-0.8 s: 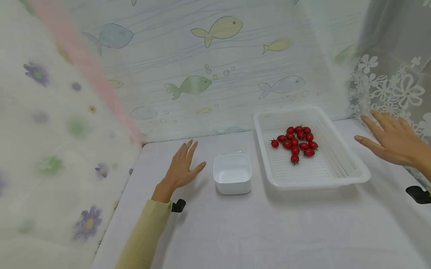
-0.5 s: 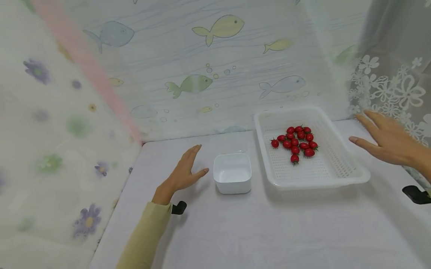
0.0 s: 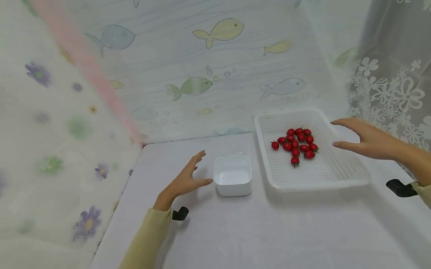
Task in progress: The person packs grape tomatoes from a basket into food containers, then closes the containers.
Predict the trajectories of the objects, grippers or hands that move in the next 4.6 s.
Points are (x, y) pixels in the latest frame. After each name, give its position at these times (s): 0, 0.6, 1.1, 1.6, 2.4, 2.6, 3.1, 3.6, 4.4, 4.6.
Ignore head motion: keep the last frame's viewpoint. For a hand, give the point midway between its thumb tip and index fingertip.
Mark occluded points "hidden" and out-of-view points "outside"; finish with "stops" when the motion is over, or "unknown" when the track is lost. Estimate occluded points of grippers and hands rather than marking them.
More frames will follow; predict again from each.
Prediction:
red grape tomato: (295, 161) (295, 161) (295, 161) (295, 161) (293, 161) (292, 159) (291, 152) (293, 150) (281, 153) (275, 154)
left hand: (207, 165) (216, 170) (221, 172) (224, 171) stops
right hand: (330, 135) (305, 145) (295, 153) (291, 159) (289, 165) (288, 162) (288, 155) (290, 153) (277, 156) (271, 157)

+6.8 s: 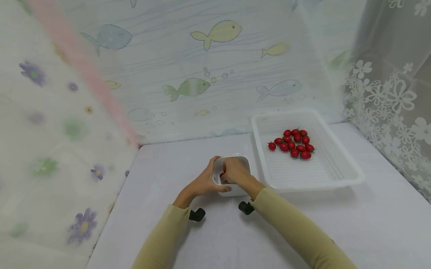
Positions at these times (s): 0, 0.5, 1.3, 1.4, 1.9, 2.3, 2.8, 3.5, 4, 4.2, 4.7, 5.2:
right hand: (221, 178) (222, 177) (230, 172) (233, 172) (248, 170) (271, 169) (289, 149) (298, 150) (300, 154) (300, 155) (300, 156) (299, 151)

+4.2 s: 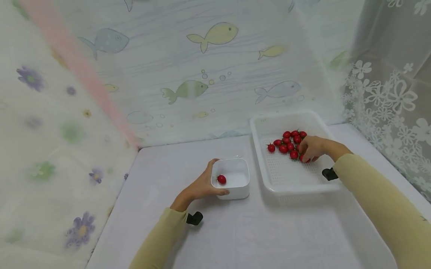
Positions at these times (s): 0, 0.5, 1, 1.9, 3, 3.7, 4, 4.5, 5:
red grape tomato: (305, 158) (303, 158) (302, 152) (297, 152) (275, 161) (261, 172) (255, 175) (236, 178) (224, 179)
right hand: (299, 157) (300, 158) (299, 153) (292, 155) (273, 162) (258, 172) (251, 176) (233, 179) (220, 180)

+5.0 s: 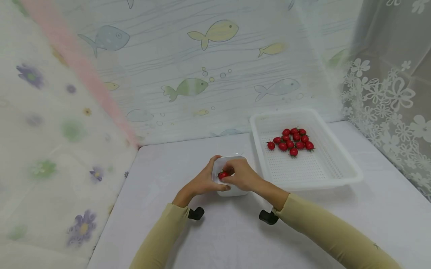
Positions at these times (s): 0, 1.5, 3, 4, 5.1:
right hand: (220, 177) (218, 181) (252, 165) (289, 144) (292, 150)

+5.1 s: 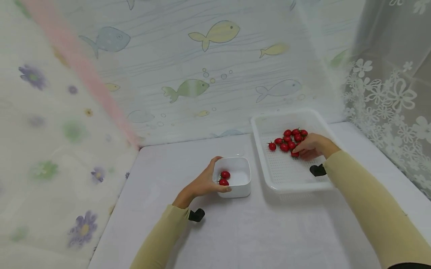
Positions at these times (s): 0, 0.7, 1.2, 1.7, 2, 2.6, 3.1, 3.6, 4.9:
red grape tomato: (295, 154) (295, 155) (297, 155) (295, 153) (293, 151) (291, 147) (285, 150) (276, 155) (234, 168)
right hand: (293, 151) (291, 153) (292, 153) (290, 151) (288, 147) (286, 144) (282, 150) (272, 155) (230, 170)

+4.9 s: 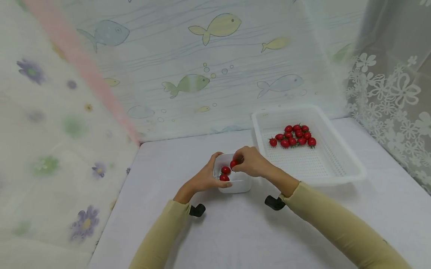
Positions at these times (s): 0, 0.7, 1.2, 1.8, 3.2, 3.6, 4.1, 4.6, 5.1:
red grape tomato: (234, 164) (230, 174) (230, 176) stops
right hand: (231, 166) (227, 175) (227, 174) (233, 173) (277, 142) (281, 139) (281, 140) stops

